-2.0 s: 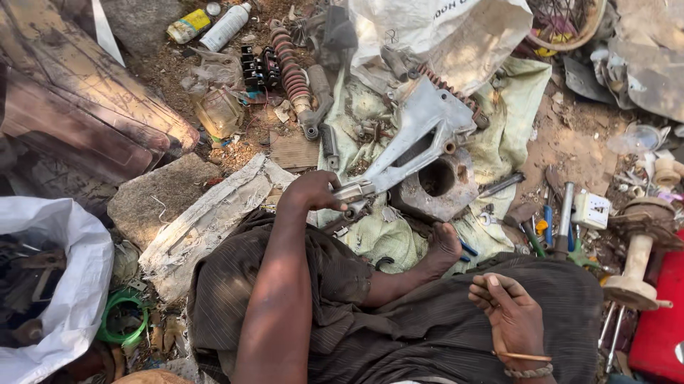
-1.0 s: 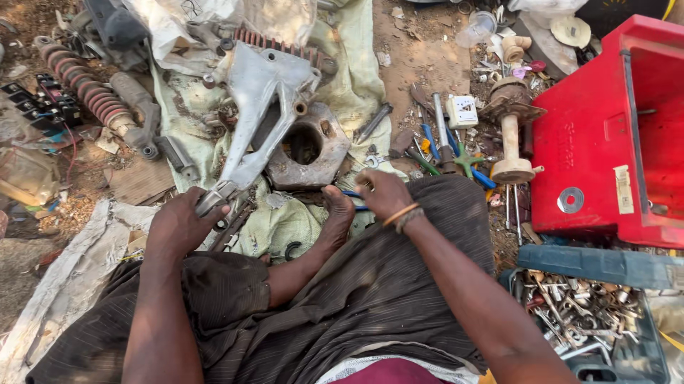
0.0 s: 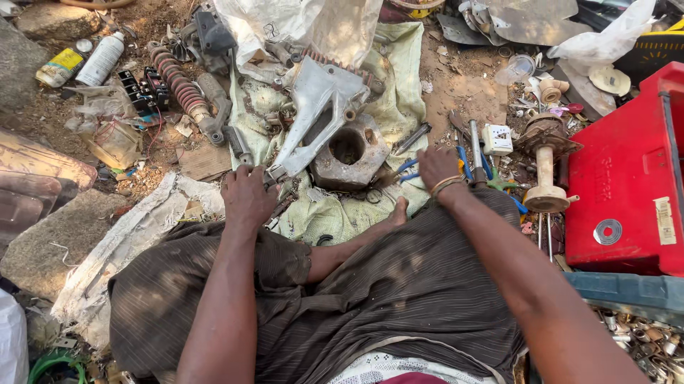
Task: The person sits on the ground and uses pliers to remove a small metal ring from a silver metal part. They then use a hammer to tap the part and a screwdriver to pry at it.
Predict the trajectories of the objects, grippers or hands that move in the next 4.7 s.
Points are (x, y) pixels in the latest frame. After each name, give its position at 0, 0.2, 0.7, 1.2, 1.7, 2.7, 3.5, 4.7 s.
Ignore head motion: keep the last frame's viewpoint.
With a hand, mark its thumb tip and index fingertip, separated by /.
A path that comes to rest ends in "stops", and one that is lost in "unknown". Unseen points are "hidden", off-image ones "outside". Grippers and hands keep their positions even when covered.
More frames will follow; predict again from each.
silver metal footrest bracket: (316, 115) (313, 107) (313, 107) (313, 108) (309, 101) (310, 104) (270, 110) (293, 117)
blue-handled pliers: (404, 172) (463, 129) (475, 173) (422, 177) (414, 180) (328, 214) (327, 208) (363, 225)
left hand: (276, 186)/(259, 166) (301, 179)/(296, 172) (384, 198)/(383, 218) (264, 151)/(258, 151) (266, 172)/(243, 165) (291, 183)/(261, 158) (274, 170)/(277, 170) (273, 171)/(305, 183)
right hand: (421, 165)/(426, 158) (488, 141)/(501, 137) (447, 175)/(438, 178) (417, 177)/(406, 169) (411, 184)/(399, 173) (321, 221)/(324, 228) (322, 221)/(330, 217) (358, 231)/(347, 227)

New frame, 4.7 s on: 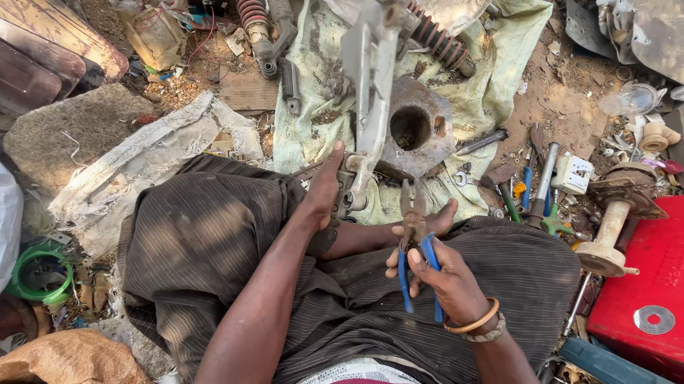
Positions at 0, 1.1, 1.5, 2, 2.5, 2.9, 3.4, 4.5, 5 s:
silver metal footrest bracket: (372, 91) (396, 101) (399, 106) (402, 103) (406, 96) (423, 109) (393, 118) (372, 96) (375, 97)
blue-handled pliers: (415, 240) (412, 217) (411, 219) (416, 240) (396, 184) (395, 187) (390, 197) (360, 188) (365, 191)
left hand: (337, 147)/(363, 169) (372, 163)/(358, 193) (374, 165)/(358, 194) (366, 158)/(358, 193) (359, 156)/(363, 171) (371, 185)/(355, 160) (325, 142)/(324, 142) (298, 128)/(298, 137) (301, 133)/(299, 143)
right hand: (414, 250)/(398, 238) (414, 230)/(420, 220) (411, 229)/(425, 235) (413, 236)/(399, 231) (373, 197)/(383, 181) (376, 196)/(382, 175) (381, 207)/(376, 179) (366, 182)/(342, 180) (369, 182)/(344, 188)

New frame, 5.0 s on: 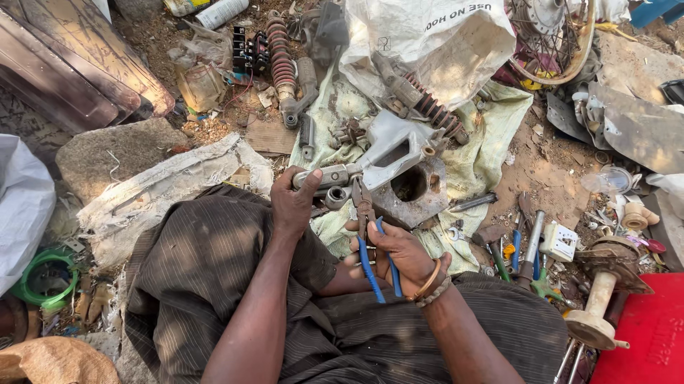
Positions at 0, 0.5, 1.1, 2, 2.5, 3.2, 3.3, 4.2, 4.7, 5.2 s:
blue-handled pliers: (369, 230) (376, 236) (389, 227) (418, 233) (407, 233) (401, 225) (401, 223) (402, 242) (398, 236) (398, 228)
left hand: (319, 173)/(314, 182) (321, 172)/(318, 182) (319, 171)/(319, 182) (350, 198)/(336, 186) (356, 189)/(331, 180) (358, 187)/(335, 182) (358, 187)/(336, 183) (356, 187)/(332, 181) (358, 193)/(334, 178) (357, 194)/(334, 181)
right hand: (374, 222)/(350, 225) (375, 231)/(363, 229) (383, 231)/(382, 235) (411, 238)/(428, 246) (399, 237)/(415, 244) (396, 229)/(407, 235) (396, 227)/(407, 233) (399, 242)/(406, 253) (392, 241)/(407, 252) (392, 231)/(403, 241)

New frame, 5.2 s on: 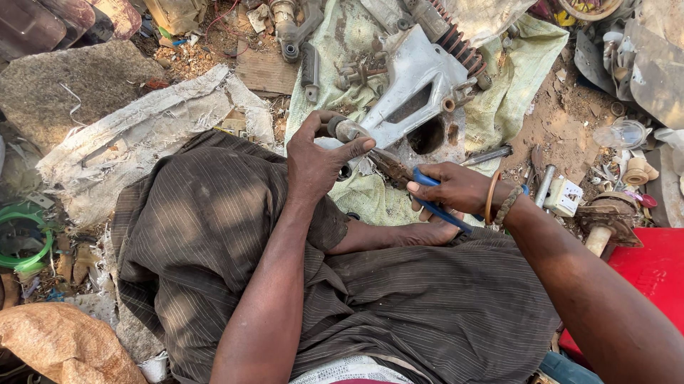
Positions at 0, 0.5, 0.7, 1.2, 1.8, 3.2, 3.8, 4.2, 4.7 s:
silver metal footrest bracket: (410, 94) (411, 91) (412, 91) (426, 87) (420, 88) (424, 86) (425, 80) (421, 82) (416, 87)
blue-handled pliers: (414, 183) (418, 169) (417, 163) (403, 176) (392, 161) (400, 151) (391, 151) (392, 150) (402, 173)
left hand: (373, 144)/(345, 127) (374, 143)/(347, 125) (374, 144)/(352, 124) (362, 156)/(356, 131) (358, 154)/(349, 128) (358, 150)/(349, 123) (355, 155)/(345, 128) (354, 162)/(332, 133) (353, 163)/(324, 127)
right hand: (408, 187)/(417, 197) (408, 176)/(430, 188) (420, 173)/(441, 177) (380, 177)/(389, 173) (371, 151)/(385, 149) (373, 156)/(385, 151) (366, 152)/(372, 152) (364, 157)/(379, 148) (402, 182)/(402, 161)

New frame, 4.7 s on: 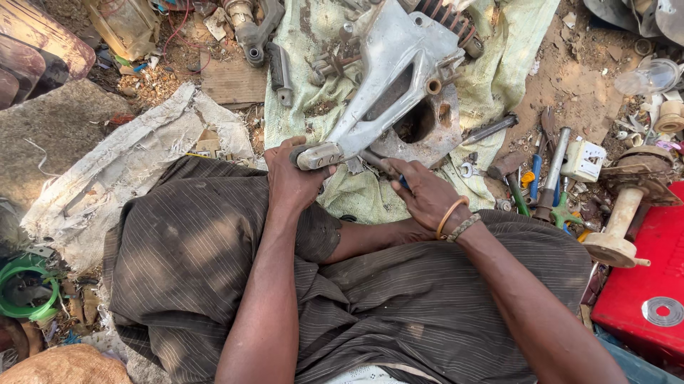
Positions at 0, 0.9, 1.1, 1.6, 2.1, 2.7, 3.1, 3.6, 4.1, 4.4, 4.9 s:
silver metal footrest bracket: (389, 81) (393, 84) (392, 82) (391, 82) (385, 82) (387, 85) (391, 83) (397, 81) stops
blue-handled pliers: (391, 173) (385, 169) (380, 168) (387, 187) (368, 201) (371, 205) (372, 213) (356, 218) (349, 213) (349, 209) (349, 207)
left hand: (338, 172)/(304, 141) (338, 176)/(312, 147) (338, 175)/(311, 145) (337, 174)/(312, 148) (336, 171)/(305, 142) (333, 170)/(315, 143) (343, 164)/(327, 156) (347, 157)/(333, 135) stops
right hand: (393, 183)/(390, 161) (406, 172)/(378, 156) (407, 167)/(379, 155) (374, 199)/(381, 174) (353, 215)/(372, 185) (359, 215)/(375, 184) (362, 220)/(364, 203) (368, 211)/(351, 203) (362, 202)/(336, 201) (356, 202)/(332, 198) (348, 207)/(341, 215)

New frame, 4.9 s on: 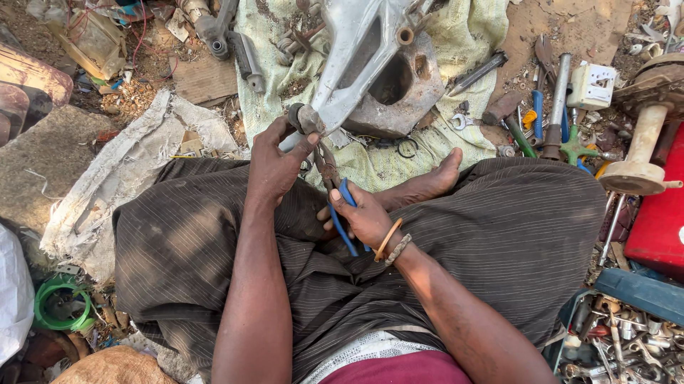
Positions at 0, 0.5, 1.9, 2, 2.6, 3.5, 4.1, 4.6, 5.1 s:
blue-handled pliers: (336, 190) (343, 175) (357, 144) (357, 158) (348, 150) (352, 157) (350, 129) (344, 142) (344, 143)
left hand: (320, 137)/(308, 121) (320, 137)/(309, 120) (320, 133)/(308, 125) (321, 135)/(309, 125) (316, 136)/(299, 127) (318, 135)/(298, 126) (310, 127)/(296, 130) (313, 131)/(299, 128) (312, 132)/(296, 126)
right hand: (333, 190)/(330, 198) (336, 187)/(349, 176) (372, 157)/(387, 153) (352, 177)/(374, 178) (375, 159)/(368, 146) (347, 176)/(367, 171) (373, 130)/(364, 120) (359, 161)/(361, 148) (363, 152)/(361, 145)

